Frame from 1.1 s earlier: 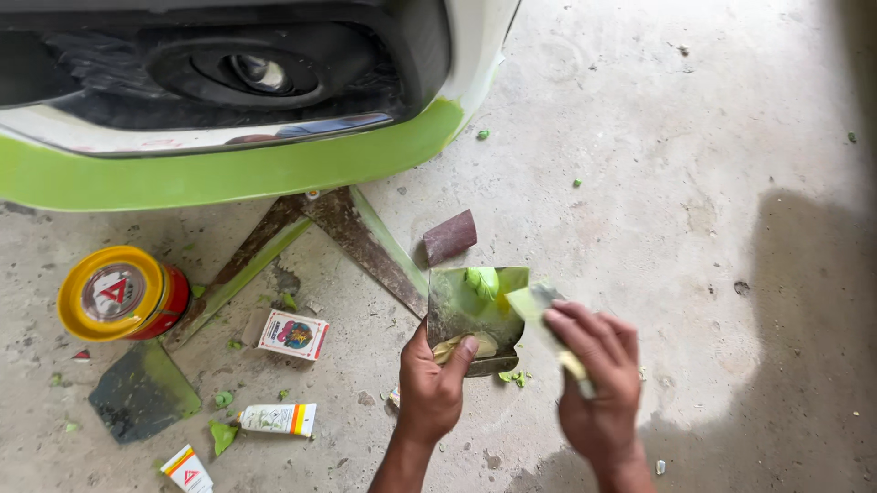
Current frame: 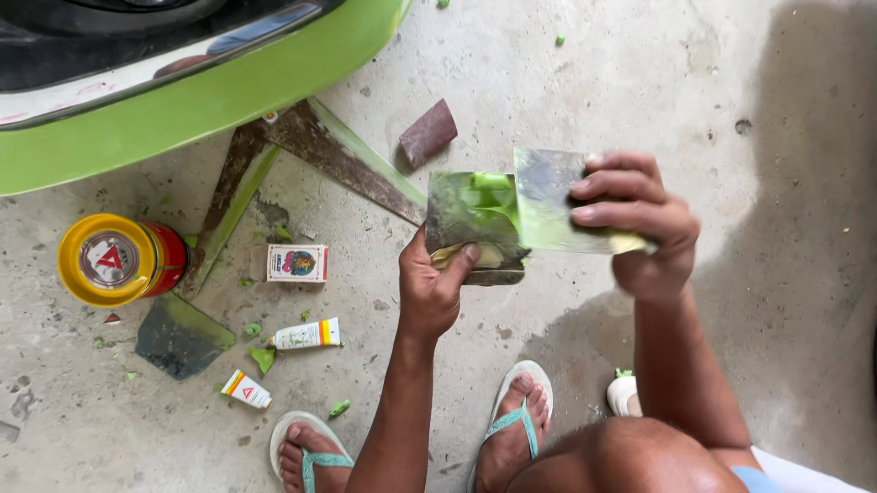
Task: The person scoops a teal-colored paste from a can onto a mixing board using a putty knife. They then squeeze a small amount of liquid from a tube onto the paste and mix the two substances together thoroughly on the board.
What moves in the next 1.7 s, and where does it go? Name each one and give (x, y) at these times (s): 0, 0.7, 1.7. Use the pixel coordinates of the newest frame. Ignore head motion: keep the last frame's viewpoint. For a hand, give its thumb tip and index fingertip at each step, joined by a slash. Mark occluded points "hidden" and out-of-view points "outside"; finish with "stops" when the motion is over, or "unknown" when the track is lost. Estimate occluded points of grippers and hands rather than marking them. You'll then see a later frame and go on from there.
metal mixing board with green putty: (474, 227) (456, 212) (511, 253)
flat metal putty scraper with taped grip: (573, 201) (594, 175) (576, 216)
left hand: (476, 244)/(471, 216) (460, 242)/(446, 205) (501, 275)/(495, 232)
right hand: (595, 242)/(574, 218) (606, 188)/(607, 177) (593, 240)/(575, 228)

